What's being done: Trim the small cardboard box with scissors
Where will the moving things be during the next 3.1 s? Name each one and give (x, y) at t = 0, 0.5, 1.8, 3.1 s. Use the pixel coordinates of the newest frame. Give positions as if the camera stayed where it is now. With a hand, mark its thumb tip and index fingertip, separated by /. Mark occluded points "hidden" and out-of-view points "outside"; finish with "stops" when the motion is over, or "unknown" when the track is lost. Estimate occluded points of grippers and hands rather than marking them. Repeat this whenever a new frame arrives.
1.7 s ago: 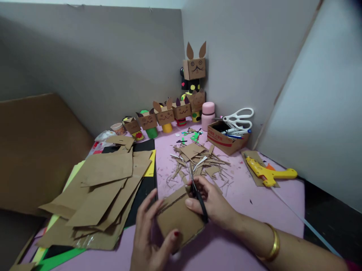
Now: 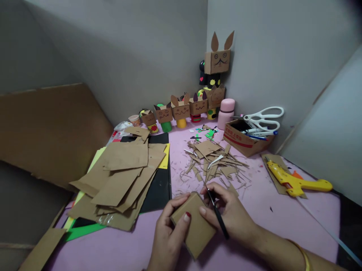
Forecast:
left hand: (189, 212)/(190, 200) (186, 205)/(188, 203) (192, 195)/(196, 191) (185, 196)/(185, 206)
right hand: (200, 211)/(201, 197) (200, 211)/(198, 192) stops

